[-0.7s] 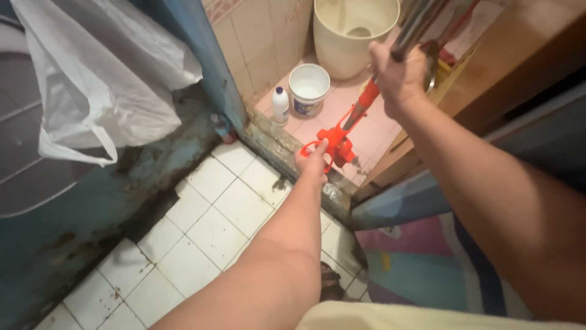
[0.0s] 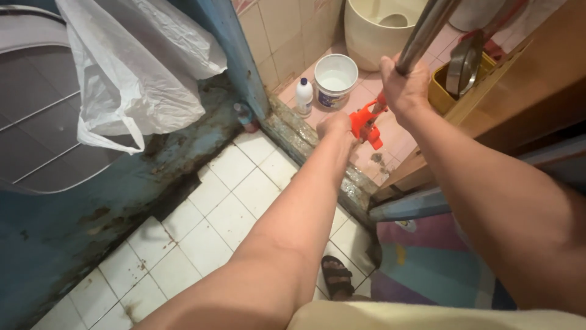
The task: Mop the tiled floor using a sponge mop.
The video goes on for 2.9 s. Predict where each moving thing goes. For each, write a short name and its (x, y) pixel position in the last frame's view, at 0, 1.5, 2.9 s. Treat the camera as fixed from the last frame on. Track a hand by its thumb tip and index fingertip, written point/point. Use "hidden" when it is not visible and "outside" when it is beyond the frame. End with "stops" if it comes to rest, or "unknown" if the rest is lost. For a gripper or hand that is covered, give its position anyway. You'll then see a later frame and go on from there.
orange sponge mop with metal handle: (385, 98) (246, 192) outside
left hand: (344, 114)/(340, 112) (266, 181)/(257, 176) outside
right hand: (383, 60)/(391, 72) (218, 162)/(232, 168) outside

